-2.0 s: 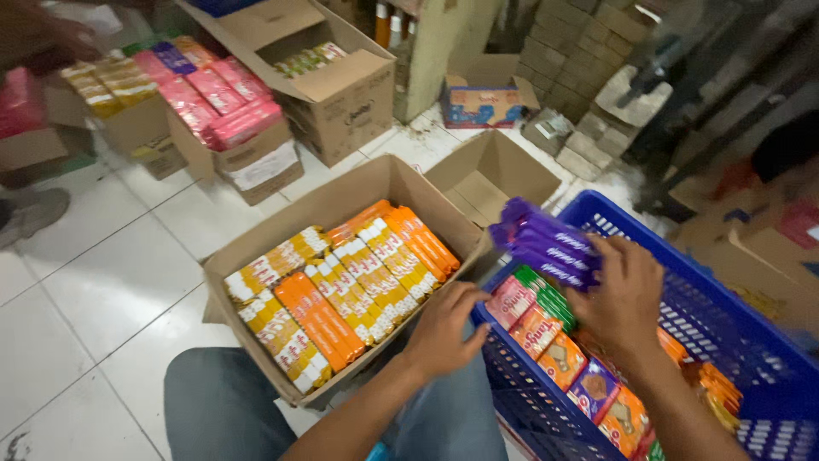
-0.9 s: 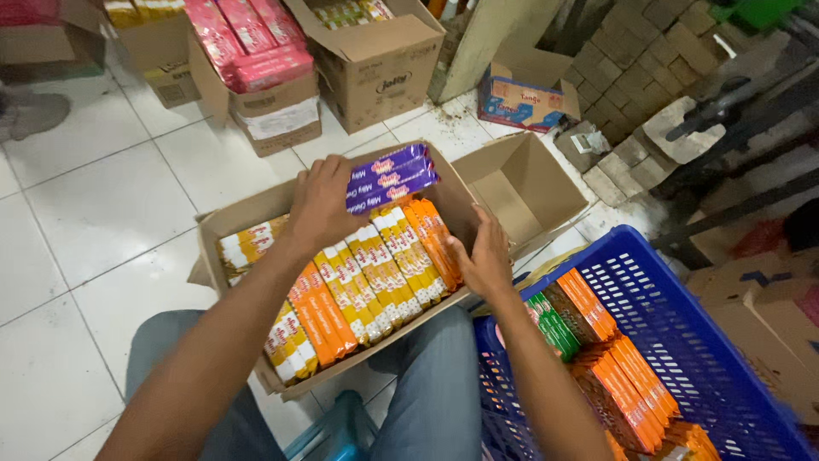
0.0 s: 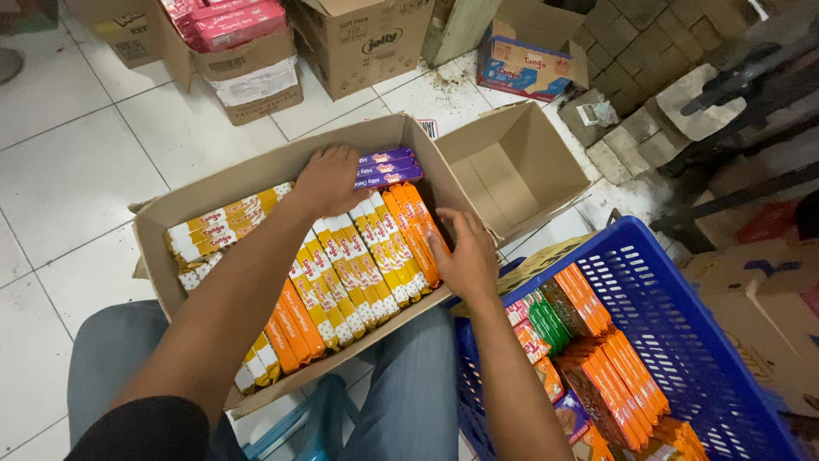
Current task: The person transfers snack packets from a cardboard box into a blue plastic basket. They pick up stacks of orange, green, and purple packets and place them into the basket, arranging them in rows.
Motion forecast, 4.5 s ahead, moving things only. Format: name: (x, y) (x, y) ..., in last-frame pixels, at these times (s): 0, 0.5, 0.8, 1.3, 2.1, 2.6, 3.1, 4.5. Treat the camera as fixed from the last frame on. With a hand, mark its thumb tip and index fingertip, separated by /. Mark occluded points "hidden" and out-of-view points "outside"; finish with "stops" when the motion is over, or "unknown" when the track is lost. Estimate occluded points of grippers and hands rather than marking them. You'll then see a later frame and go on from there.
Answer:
left hand: (371, 194)/(355, 164) (361, 206)/(349, 162) (373, 224)/(376, 182) (379, 229)/(378, 190) unknown
right hand: (427, 233)/(438, 212) (428, 235)/(435, 216) (429, 237)/(436, 218) (430, 258)/(435, 229) (439, 234)/(436, 222) (441, 234)/(440, 223) (441, 242)/(439, 233) (468, 231)/(473, 217)

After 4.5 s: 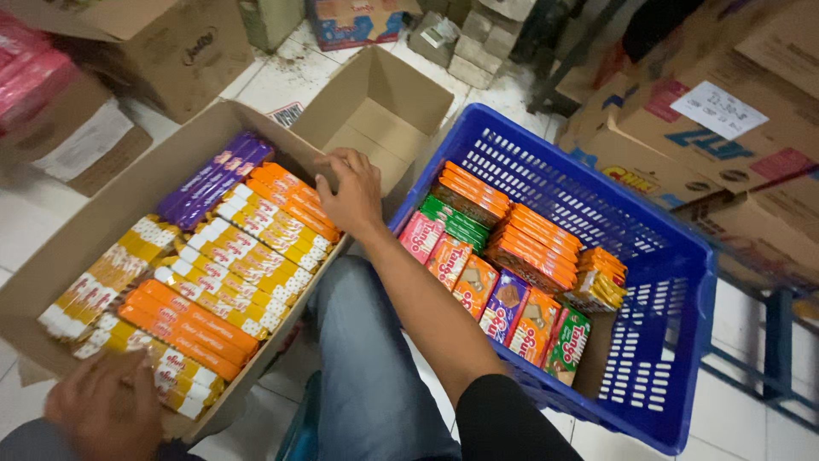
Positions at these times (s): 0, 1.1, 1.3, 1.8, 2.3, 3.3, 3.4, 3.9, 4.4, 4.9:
stack of orange wafer packets: (472, 192) (468, 193) (460, 194) (504, 167) (155, 270) (145, 374) (134, 378) stops
left hand: (137, 357)/(142, 356) (450, 285)/(439, 269) (450, 282)/(436, 267) (414, 324)/(418, 301) (39, 398)/(37, 350) (137, 367)/(160, 317) (129, 358)/(180, 314) (107, 397)/(173, 349) (112, 408)/(195, 357) (134, 436)/(213, 379)
right hand: (324, 179)/(321, 164) (479, 211)/(481, 189) (468, 215)/(480, 193) (498, 174)/(513, 177) (169, 301)/(191, 244) (243, 306)/(232, 289) (237, 313)/(225, 299) (233, 320)/(219, 312) (230, 321)/(217, 320) (224, 320)/(212, 322)

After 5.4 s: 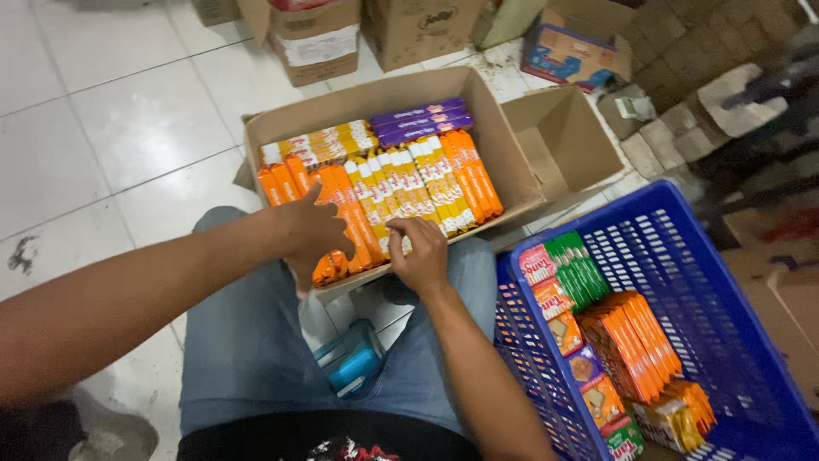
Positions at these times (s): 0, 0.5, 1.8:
left hand: (307, 293)/(351, 258) (527, 302)/(522, 298) (561, 322)/(549, 308)
right hand: (395, 229)/(388, 226) (571, 272)/(576, 276) (632, 343)/(670, 341)

